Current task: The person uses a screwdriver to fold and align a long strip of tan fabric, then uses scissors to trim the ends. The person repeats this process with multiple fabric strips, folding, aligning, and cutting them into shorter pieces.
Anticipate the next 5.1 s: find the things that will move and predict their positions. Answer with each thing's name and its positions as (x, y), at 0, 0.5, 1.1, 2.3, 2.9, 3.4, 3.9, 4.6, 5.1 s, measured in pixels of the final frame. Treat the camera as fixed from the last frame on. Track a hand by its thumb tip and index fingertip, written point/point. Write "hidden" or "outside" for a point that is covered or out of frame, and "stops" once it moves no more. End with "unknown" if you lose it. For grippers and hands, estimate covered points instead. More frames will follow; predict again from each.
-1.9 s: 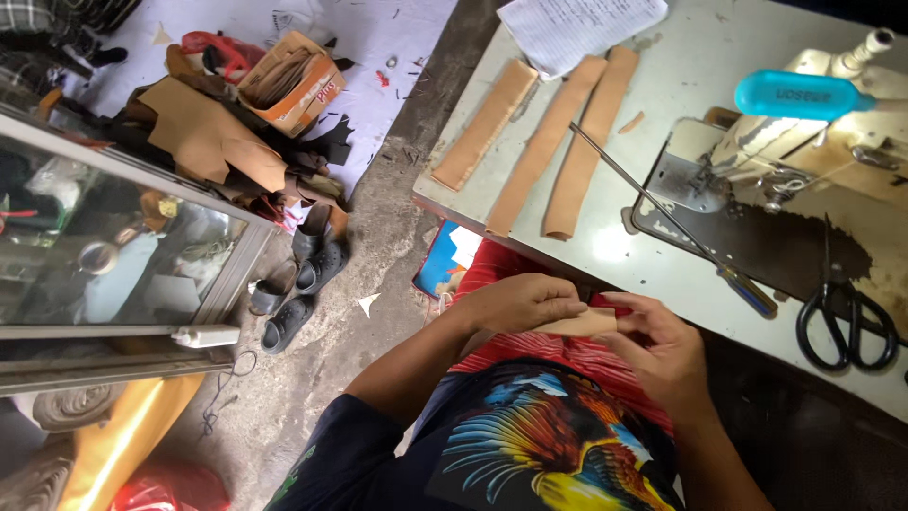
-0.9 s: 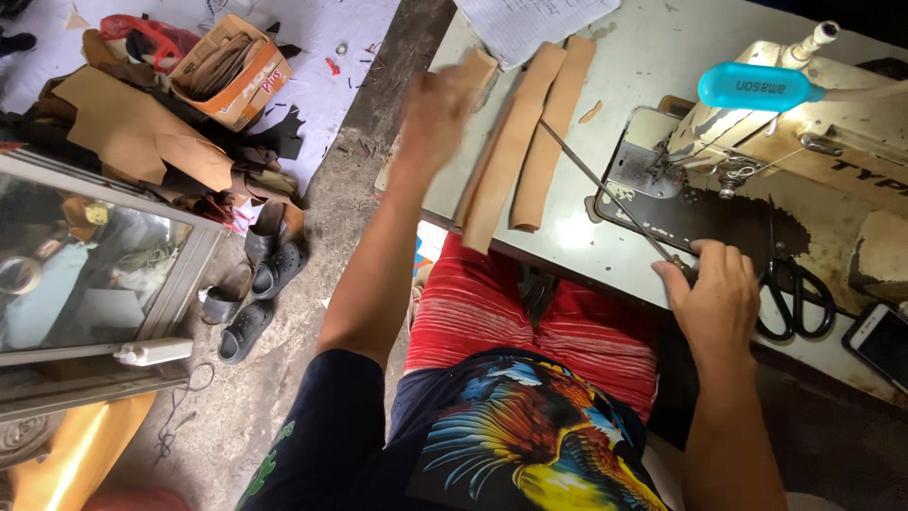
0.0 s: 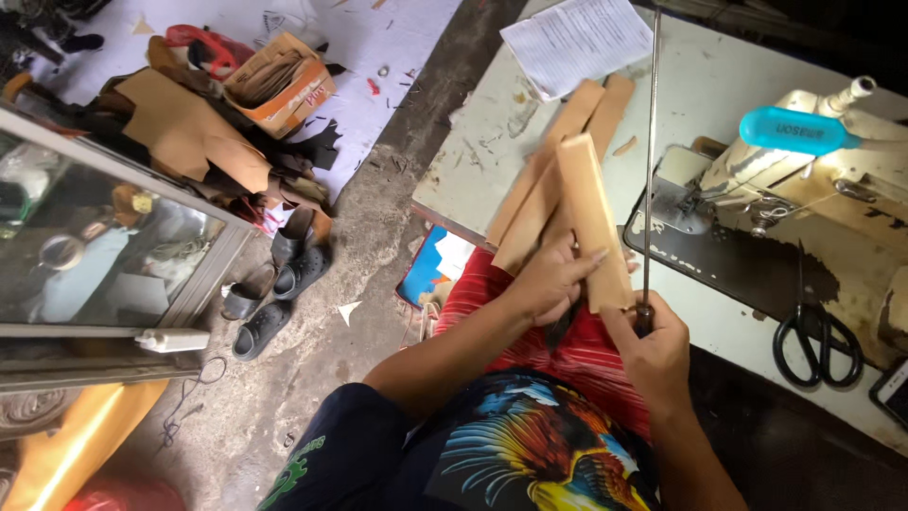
tan fabric strip: (594, 223) (585, 223) (546, 119) (558, 80) (612, 107) (623, 120) (627, 202) (607, 194) (670, 182)
long screwdriver with blue and yellow handle: (650, 185) (669, 188) (634, 251) (602, 293) (602, 316) (601, 321) (609, 358) (592, 357) (602, 353)
left hand: (618, 256)/(615, 231) (598, 276)/(603, 267) (578, 159)/(575, 165) (575, 141)/(578, 151) (624, 185)/(620, 193) (631, 220)/(624, 226) (625, 268)/(632, 266) (611, 264)/(608, 256) (606, 266)/(619, 252)
right hand: (607, 307)/(614, 316) (622, 294)/(618, 306) (629, 353)/(610, 349) (614, 360)/(604, 375) (591, 367)/(581, 395) (588, 378)/(575, 389) (595, 234)/(603, 286) (602, 255)/(595, 291) (636, 278)/(649, 264)

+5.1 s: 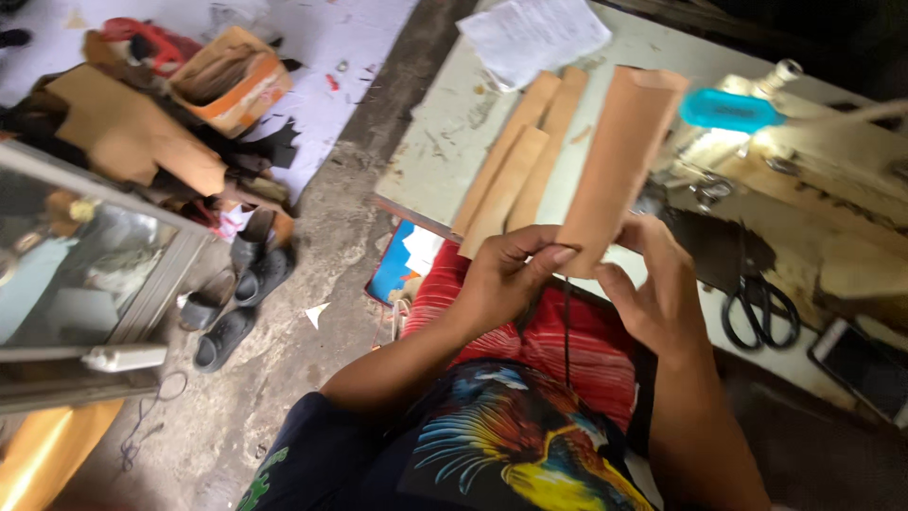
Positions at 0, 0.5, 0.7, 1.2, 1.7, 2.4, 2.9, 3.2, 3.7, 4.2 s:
tan fabric strip: (621, 168) (598, 212) (580, 224) (582, 245) (585, 243) (600, 282) (590, 279) (594, 281) (597, 266) (574, 257)
long screwdriver with blue and yellow handle: (567, 334) (591, 349) (586, 361) (588, 343) (598, 363) hidden hidden hidden hidden hidden
left hand: (568, 250)/(579, 237) (554, 265)/(542, 245) (593, 256)/(597, 241) (597, 274)/(598, 281) (576, 253)/(573, 243) (601, 270)/(608, 263) (592, 284)/(594, 287) (600, 307)/(601, 310) (615, 279)/(613, 284) (588, 240)/(590, 246)
right hand: (595, 260)/(606, 247) (574, 244)/(562, 286) (567, 270)/(542, 298) (586, 300)/(603, 262) (567, 262)/(564, 301) (582, 299)/(572, 334) (561, 309)/(550, 312) (572, 325)/(552, 333) (575, 297)/(578, 341) (546, 338)/(560, 305)

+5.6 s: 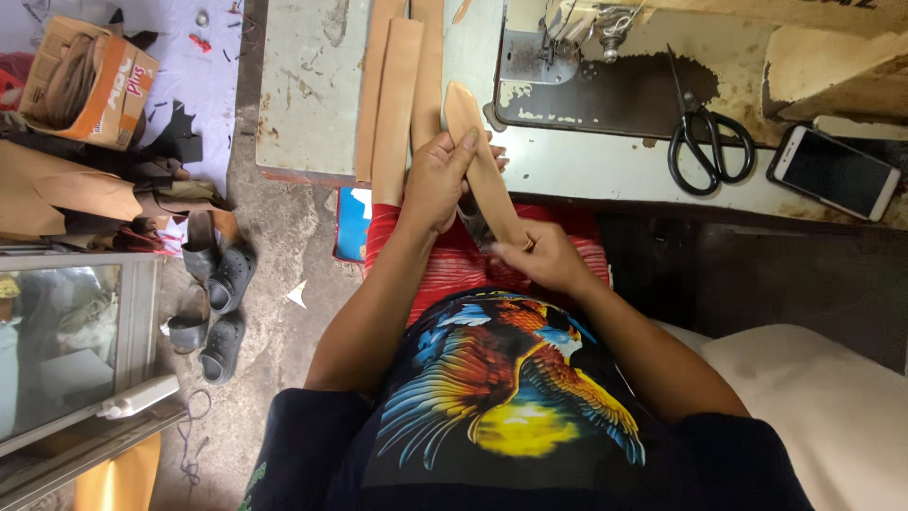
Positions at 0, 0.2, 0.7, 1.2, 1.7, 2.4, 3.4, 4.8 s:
tan fabric strip: (484, 168) (484, 169) (486, 170) (488, 173) (471, 158) (464, 171) (455, 163) (446, 175)
long screwdriver with blue and yellow handle: hidden hidden hidden (530, 264) (532, 242) (531, 242) (525, 246) (533, 250)
left hand: (477, 131)/(490, 134) (475, 130)/(488, 134) (477, 129)/(489, 133) (471, 128)/(489, 129) (432, 104)/(449, 95) (416, 108)/(432, 94) (398, 107)/(396, 105) (404, 109)/(406, 100)
right hand: (491, 251)/(501, 261) (500, 245)/(516, 264) (513, 280)/(519, 259) (538, 275)/(531, 288) (536, 251)/(525, 260) (534, 247)/(527, 262) (536, 260)/(533, 282) (536, 253)/(531, 276)

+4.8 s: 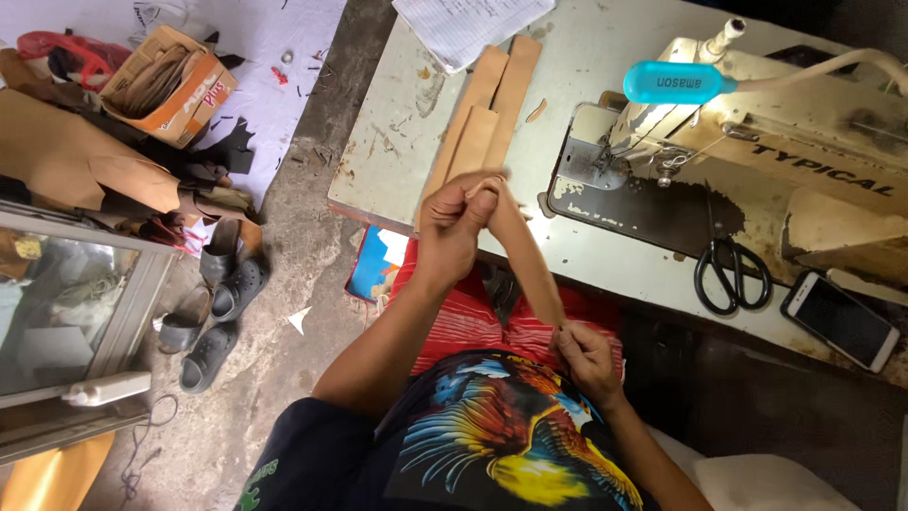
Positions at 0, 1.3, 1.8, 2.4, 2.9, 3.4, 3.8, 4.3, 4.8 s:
tan fabric strip: (519, 248) (494, 247) (422, 173) (512, 194) (506, 175) (501, 171) (515, 175) (525, 185) (532, 184)
long screwdriver with blue and yellow handle: (559, 328) (548, 321) (599, 218) (606, 171) stops
left hand: (497, 188)/(500, 182) (454, 178)/(461, 163) (322, 132)/(342, 122) (486, 145)/(501, 142) (500, 156)/(507, 145) (519, 179)/(511, 161) (486, 134)/(502, 119) (486, 137)/(498, 132) (543, 164)/(533, 164)
right hand: (561, 331)/(552, 352) (559, 337)/(558, 362) (639, 278)/(643, 280) (531, 209)/(522, 204) (542, 203)/(538, 207) (540, 205)/(532, 206) (541, 210)/(538, 206) (549, 196)/(539, 195) (542, 190)/(536, 194)

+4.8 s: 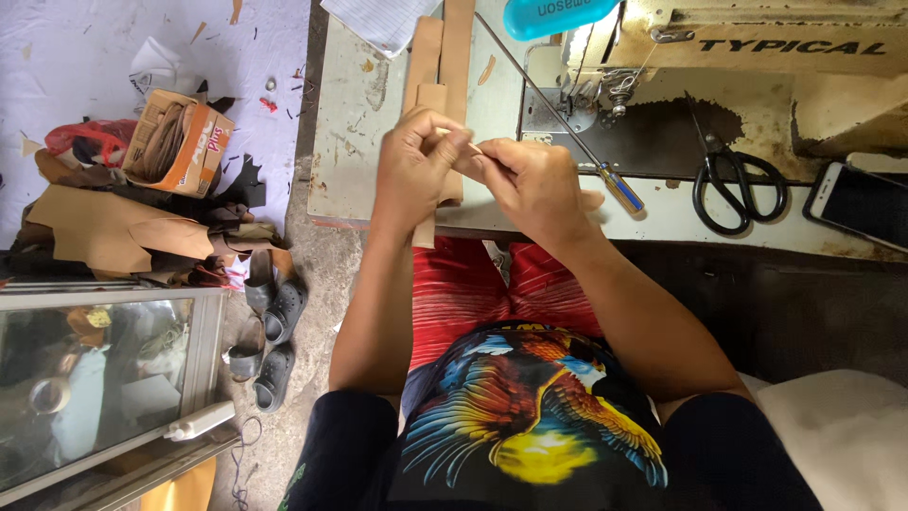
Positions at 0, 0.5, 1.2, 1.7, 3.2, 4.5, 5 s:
tan fabric strip: (471, 153) (465, 174) (472, 157) (448, 160) (383, 246) (494, 248) (493, 252)
black scissors: (728, 172) (728, 172) (728, 172) (728, 172) (724, 170) (551, 262) (550, 267)
left hand: (474, 131)/(469, 132) (400, 120)/(402, 130) (439, 137)/(448, 153) (428, 119)/(422, 113) (371, 212)/(392, 219) (506, 233)/(510, 233) (502, 236)/(504, 235)
right hand: (483, 157)/(480, 163) (521, 178)/(510, 185) (503, 169)/(490, 180) (496, 186)/(487, 193) (728, 220)/(773, 195) (541, 285)/(567, 261) (535, 295)/(574, 277)

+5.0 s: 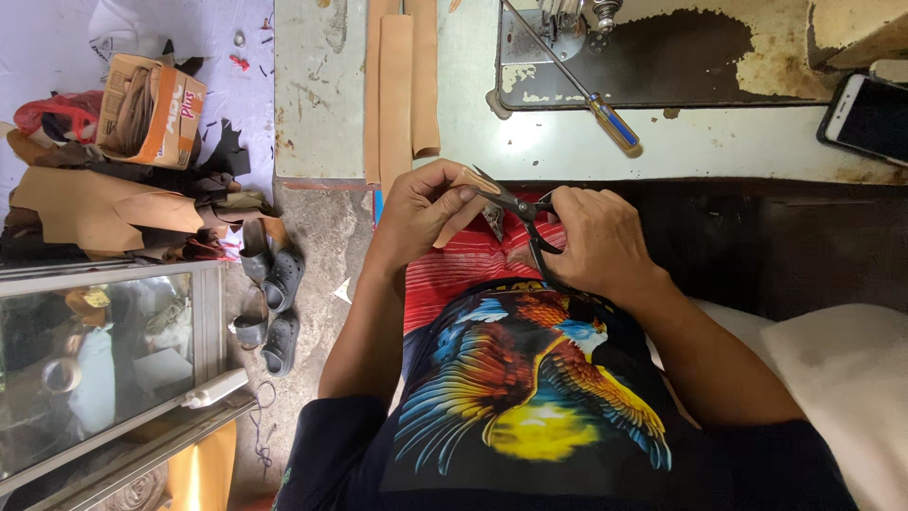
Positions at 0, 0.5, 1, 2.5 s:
tan fabric strip: (467, 203) (464, 202) (463, 204) (489, 210)
black scissors: (531, 216) (529, 219) (529, 219) (578, 204)
left hand: (475, 185)/(478, 183) (474, 190)/(482, 190) (475, 188)/(481, 186) (488, 194)/(516, 180)
right hand: (517, 247)/(558, 224) (521, 250)/(558, 232) (514, 255)/(556, 233) (538, 226)/(541, 221)

